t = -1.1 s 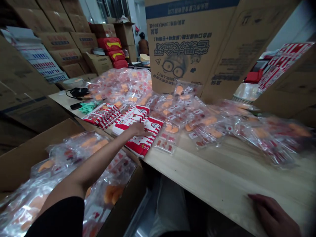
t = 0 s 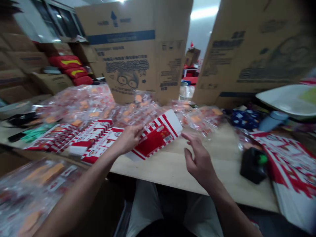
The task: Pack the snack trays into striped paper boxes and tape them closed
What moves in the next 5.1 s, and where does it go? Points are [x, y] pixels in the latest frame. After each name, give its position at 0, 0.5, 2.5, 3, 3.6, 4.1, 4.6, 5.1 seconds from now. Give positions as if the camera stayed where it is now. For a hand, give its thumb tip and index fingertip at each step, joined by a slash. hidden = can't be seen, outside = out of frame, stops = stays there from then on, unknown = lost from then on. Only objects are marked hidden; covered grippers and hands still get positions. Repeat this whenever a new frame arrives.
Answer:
red and white striped paper box: [133, 154] [170, 166] [176, 147] [176, 174] [173, 187] [173, 194] [173, 193] [176, 193]
right hand: [185, 151]/[181, 137] [178, 154]/[175, 159] unknown

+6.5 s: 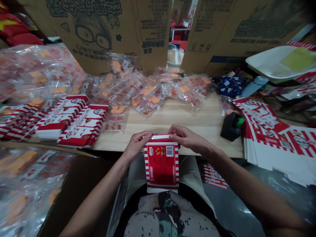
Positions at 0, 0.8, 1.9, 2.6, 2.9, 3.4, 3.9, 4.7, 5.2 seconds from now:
red and white striped paper box: [162, 163] [160, 163] [190, 119] [191, 118] [193, 119] [190, 117] [195, 120] [193, 114] [189, 108]
strip of clear tape: hidden hidden hidden [232, 132] [223, 131] [193, 118] [192, 119] [194, 112] [192, 109]
left hand: [152, 135]/[156, 134] [153, 140]/[154, 137] [184, 110]/[185, 108] [184, 111]/[184, 110] [185, 114]/[187, 112] [182, 117]/[185, 111] [187, 118]/[190, 119] [187, 107]/[184, 112] [188, 113]/[185, 107]
right hand: [168, 138]/[169, 138] [170, 139]/[168, 138] [236, 124]/[237, 126] [231, 125]/[228, 128] [223, 129]/[220, 130] [194, 120]/[189, 121] [193, 121]/[188, 126] [187, 125]/[183, 120] [191, 113]/[192, 119]

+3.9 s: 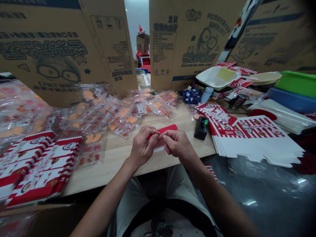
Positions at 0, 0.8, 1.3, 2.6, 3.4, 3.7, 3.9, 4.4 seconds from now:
red and white striped paper box: [163, 136] [165, 131] [160, 125] [156, 131] [156, 127] [145, 140] [143, 139] [139, 146]
strip of clear tape: [160, 136] [163, 129] [160, 126] [154, 126] hidden hidden hidden hidden
left hand: [156, 136]/[159, 136] [155, 126]/[154, 131] [158, 131]/[154, 126] [151, 129]/[143, 110] [136, 130]/[133, 114] [129, 155]/[136, 153] [138, 146]/[139, 141] [147, 164]/[141, 148]
right hand: [162, 137]/[160, 142] [159, 141]/[157, 137] [159, 131]/[162, 135] [166, 122]/[163, 112] [186, 134]/[183, 125] [172, 152]/[165, 148] [167, 139]/[161, 134] [153, 139]/[152, 140]

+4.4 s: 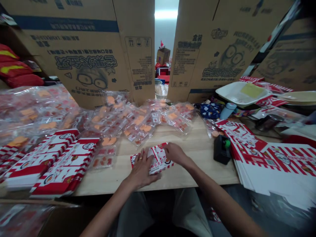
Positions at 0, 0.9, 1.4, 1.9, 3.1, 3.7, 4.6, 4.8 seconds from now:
red and white striped paper box: [153, 159] [149, 164] [149, 164] [153, 162] [154, 166] [153, 160] [158, 175] [153, 172]
clear-wrapped snack tray: [177, 120] [161, 146] [175, 172] [196, 160] [202, 165] [191, 173] [193, 179] [192, 173]
left hand: [158, 178]/[153, 159] [149, 146]/[156, 144] [161, 153]/[158, 149] [158, 176]/[158, 146] [155, 183]/[155, 148] [155, 175]/[152, 142] [165, 197]/[170, 161] [162, 191]/[161, 157]
right hand: [166, 152]/[165, 153] [184, 162]/[177, 152] [178, 165]/[175, 161] [199, 154]/[193, 143] [205, 159]/[199, 146] [196, 166]/[183, 146] [182, 168]/[179, 170] [194, 162]/[189, 153]

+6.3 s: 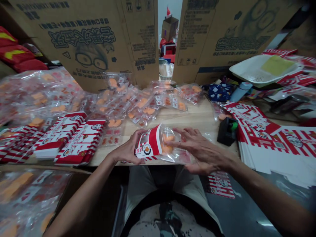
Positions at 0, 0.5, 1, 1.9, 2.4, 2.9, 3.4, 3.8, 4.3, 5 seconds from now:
red and white striped paper box: [149, 144] [152, 144] [151, 143] [152, 142] [151, 144] [153, 146] [156, 145] [159, 144] [152, 121] [155, 132]
clear-wrapped snack tray: [179, 146] [179, 148] [176, 147] [173, 142] [176, 145] [179, 144] [181, 144] hidden hidden [156, 126]
left hand: [143, 164]/[146, 132] [147, 164]/[150, 130] [148, 154]/[150, 130] [149, 157]/[156, 134] [152, 157]/[161, 134] [156, 162]/[162, 136] [161, 161]/[165, 135] [165, 158]/[168, 134] [154, 127]/[152, 117] [148, 132]/[148, 130]
right hand: [183, 171]/[167, 144] [187, 169]/[168, 145] [183, 165]/[170, 146] [179, 158]/[170, 138] [176, 152]/[168, 139] [173, 139]/[170, 140] [185, 141]/[182, 142] [179, 143]/[174, 141] [176, 123]/[177, 105] [170, 130]/[163, 126]

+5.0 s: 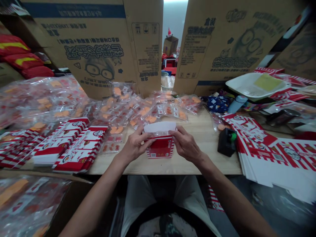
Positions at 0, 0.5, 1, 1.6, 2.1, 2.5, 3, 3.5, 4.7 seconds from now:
red and white striped paper box: [160, 140] [162, 142] [162, 143] [163, 147] [162, 149] [163, 147] [167, 148] [166, 148] [164, 148]
left hand: [153, 139]/[153, 138] [152, 142]/[146, 137] [150, 135]/[151, 128] [157, 141]/[156, 134] [154, 145]/[157, 142] [158, 148]/[159, 142] [161, 143]/[166, 138] [165, 142]/[166, 139] [159, 146]/[162, 140]
right hand: [174, 139]/[168, 134] [178, 140]/[178, 131] [176, 138]/[174, 128] [177, 139]/[173, 138] [177, 146]/[173, 146] [179, 146]/[170, 142] [180, 143]/[177, 145] [181, 144]/[179, 140] [179, 146]/[171, 145]

